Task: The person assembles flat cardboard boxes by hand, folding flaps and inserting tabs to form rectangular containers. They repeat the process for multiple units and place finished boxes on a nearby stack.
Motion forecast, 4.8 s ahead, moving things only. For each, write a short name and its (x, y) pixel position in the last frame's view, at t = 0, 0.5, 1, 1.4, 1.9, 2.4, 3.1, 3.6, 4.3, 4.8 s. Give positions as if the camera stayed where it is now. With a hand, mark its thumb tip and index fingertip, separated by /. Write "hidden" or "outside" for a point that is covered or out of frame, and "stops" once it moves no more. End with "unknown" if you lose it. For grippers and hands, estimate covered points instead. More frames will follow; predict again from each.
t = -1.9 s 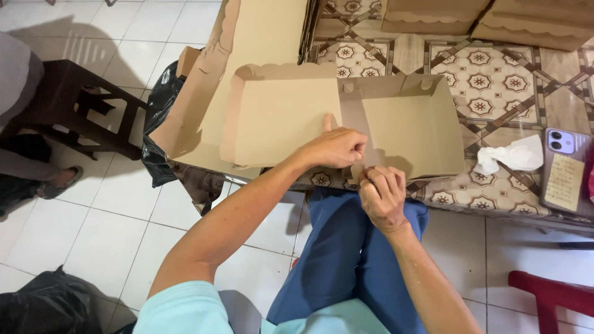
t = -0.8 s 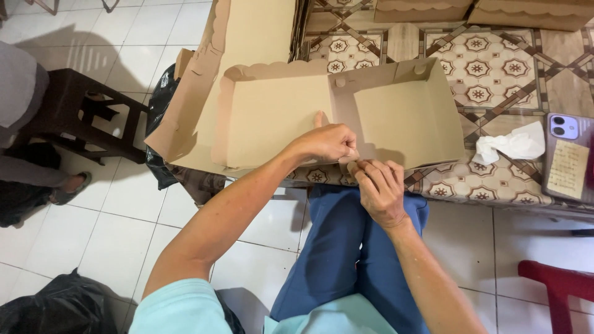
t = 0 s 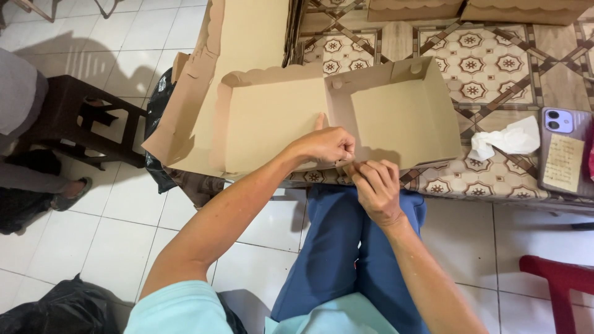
brown cardboard box with scalloped lid: (334, 115) (336, 116) (335, 122) (334, 117) (343, 126) (315, 129) (315, 131) (327, 125) (330, 119) (313, 116)
left hand: (352, 158)/(346, 161) (354, 161)/(350, 164) (345, 158)/(351, 164) (350, 151)/(360, 160) (330, 118)/(337, 121) (228, 203)/(231, 196) (257, 192)/(261, 196) (263, 194)/(272, 196) (267, 193)/(270, 194) (202, 172)/(230, 165)
right hand: (351, 167)/(350, 174) (354, 168)/(354, 177) (364, 180)/(356, 165) (365, 179)/(364, 174) (362, 171)/(357, 167) (264, 206)/(262, 193) (272, 192)/(271, 200) (272, 186)/(275, 195) (280, 185)/(282, 195) (369, 110)/(405, 57)

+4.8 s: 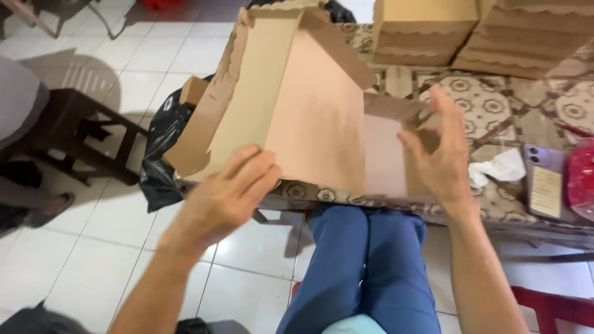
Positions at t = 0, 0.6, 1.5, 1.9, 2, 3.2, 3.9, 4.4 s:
brown cardboard box with scalloped lid: (357, 130) (418, 137) (428, 167) (414, 159) (412, 157) (397, 148) (400, 151) (389, 174)
left hand: (256, 173)/(283, 168) (335, 57)/(357, 54) (485, 154)/(489, 149) (485, 158)/(486, 154) (487, 162)/(487, 157) (467, 186)/(460, 172) (429, 181)/(432, 185) (329, 153)/(331, 146)
right hand: (399, 130)/(434, 87) (500, 87)/(522, 64) (505, 153)/(515, 149) (494, 154)/(502, 157) (496, 154)/(504, 157) (466, 168)/(483, 163) (441, 193)/(450, 176) (441, 189)/(446, 176)

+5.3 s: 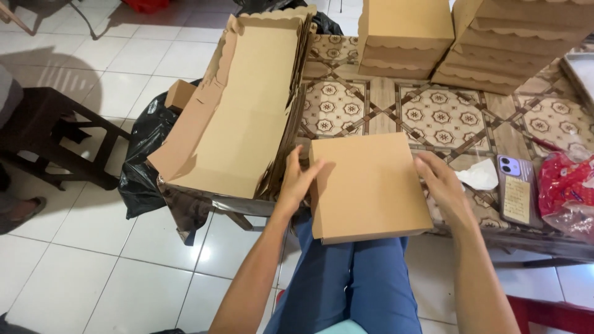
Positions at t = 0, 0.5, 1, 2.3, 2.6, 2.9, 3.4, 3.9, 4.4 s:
brown cardboard box with scalloped lid: (368, 187) (383, 204) (389, 213) (393, 257) (391, 290) (374, 291) (390, 183) (389, 141) outside
left hand: (327, 158)/(301, 147) (339, 177)/(335, 170) (340, 186)/(337, 178) (388, 209)/(382, 194) (379, 249)/(371, 206) (348, 241)/(350, 222) (310, 168)/(304, 174) (315, 150)/(319, 158) (348, 4)/(321, 32)
right hand: (416, 156)/(421, 150) (395, 152)/(403, 151) (399, 148)/(410, 159) (382, 170)/(381, 180) (379, 245)/(368, 203) (422, 271)/(403, 252) (551, 263)/(554, 258) (488, 278)/(489, 259) (352, 230)/(347, 224)

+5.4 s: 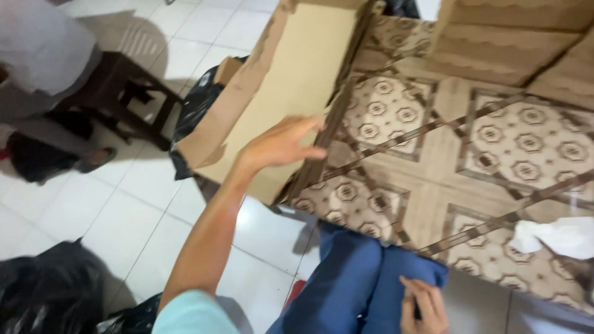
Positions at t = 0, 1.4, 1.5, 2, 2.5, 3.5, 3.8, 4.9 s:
flat brown cardboard box blank: (283, 83) (397, 233) (401, 223) (451, 213) (449, 204) (446, 194) (482, 202) (494, 198)
left hand: (327, 155)/(325, 130) outside outside (388, 321)/(385, 317) (377, 309)/(376, 303) (351, 288)/(351, 282) (361, 244)/(366, 243) (389, 224)/(383, 226)
right hand: (411, 285)/(400, 278) (430, 330)/(458, 292) (458, 312)/(444, 299) (485, 300)/(471, 290) (531, 285)/(535, 273) (558, 221)/(545, 215) (573, 276)/(561, 255) (398, 240)/(392, 246)

